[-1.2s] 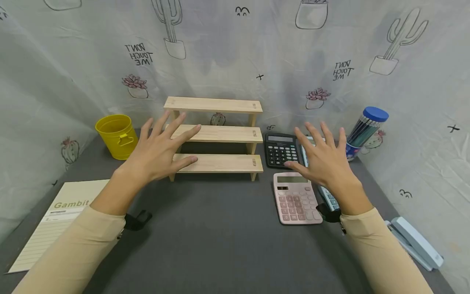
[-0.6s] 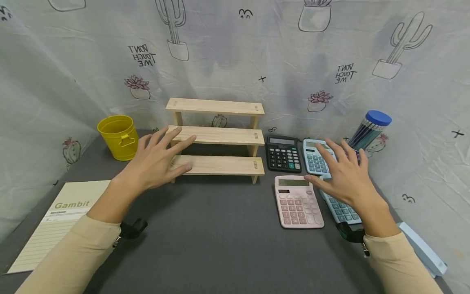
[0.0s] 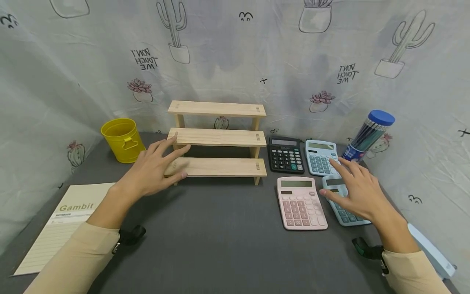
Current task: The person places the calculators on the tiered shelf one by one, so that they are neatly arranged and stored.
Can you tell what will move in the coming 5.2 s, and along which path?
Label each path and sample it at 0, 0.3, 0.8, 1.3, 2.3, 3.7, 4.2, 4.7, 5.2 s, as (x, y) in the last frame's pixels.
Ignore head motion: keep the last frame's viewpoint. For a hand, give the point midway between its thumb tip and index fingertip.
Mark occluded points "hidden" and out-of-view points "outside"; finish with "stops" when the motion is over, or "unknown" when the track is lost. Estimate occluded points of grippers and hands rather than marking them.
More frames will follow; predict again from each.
light blue calculator: (344, 201) (344, 201) (344, 201) (344, 201) (344, 199) (331, 171) (315, 157) (294, 148) (271, 130)
left hand: (184, 160) (184, 164) (177, 166) (175, 166) (171, 165) stops
right hand: (325, 177) (329, 183) (333, 189) (335, 193) (340, 193) (329, 167) (315, 155) (293, 145) (270, 130)

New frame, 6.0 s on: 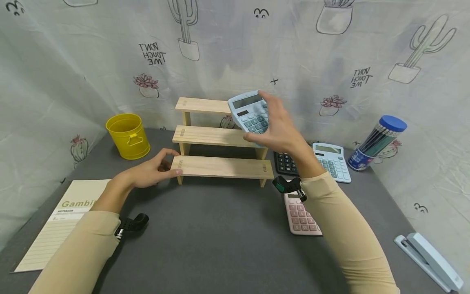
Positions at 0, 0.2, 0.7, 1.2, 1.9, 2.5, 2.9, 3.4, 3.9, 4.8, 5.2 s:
light blue calculator: (252, 115) (245, 114) (231, 110) (222, 107) (211, 104) (209, 102) (207, 99) stops
right hand: (250, 113) (241, 110) (226, 106) (218, 103) (205, 100) (202, 105) (201, 102) (199, 102) (198, 101) (207, 104) (220, 117)

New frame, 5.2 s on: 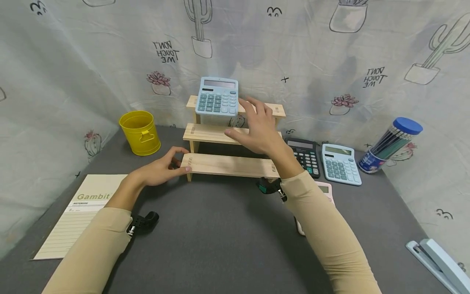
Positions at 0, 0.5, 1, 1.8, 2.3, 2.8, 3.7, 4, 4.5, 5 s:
pink calculator: (318, 206) (318, 206) (318, 206) (318, 206) (318, 206) (318, 209) (318, 209) (322, 204) (323, 193) (316, 176)
right hand: (230, 115) (256, 137) (282, 153) (295, 181) (303, 193) (304, 199) (309, 199) (314, 195) (316, 183) (312, 167)

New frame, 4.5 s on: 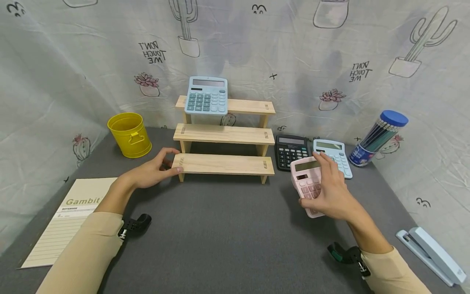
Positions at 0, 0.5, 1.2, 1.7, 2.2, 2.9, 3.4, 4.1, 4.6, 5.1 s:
pink calculator: (312, 186) (305, 170) (290, 146) (277, 126) (263, 114) (251, 107) (251, 101) (247, 98) stops
right hand: (306, 177) (300, 162) (286, 137) (271, 118) (256, 108) (241, 102) stops

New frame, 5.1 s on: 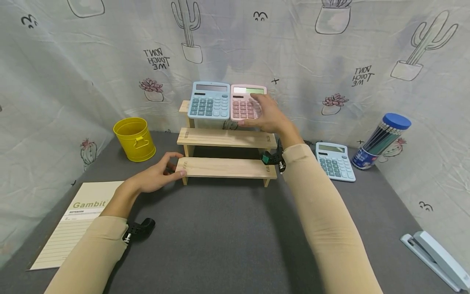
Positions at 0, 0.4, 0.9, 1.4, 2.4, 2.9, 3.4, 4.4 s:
right hand: (242, 107) (252, 109) (274, 120) (294, 135) (325, 154) (325, 157) stops

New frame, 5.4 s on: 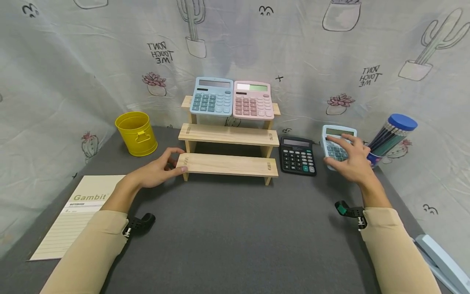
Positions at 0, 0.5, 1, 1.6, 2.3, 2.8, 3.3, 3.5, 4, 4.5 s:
light blue calculator: (340, 148) (324, 142) (310, 146) (285, 155) (256, 152) (239, 149) (219, 141) (217, 139) (211, 134) (211, 134)
right hand: (327, 147) (312, 144) (298, 149) (272, 162) (245, 161) (229, 155) (211, 144) (208, 141) (201, 136) (201, 140)

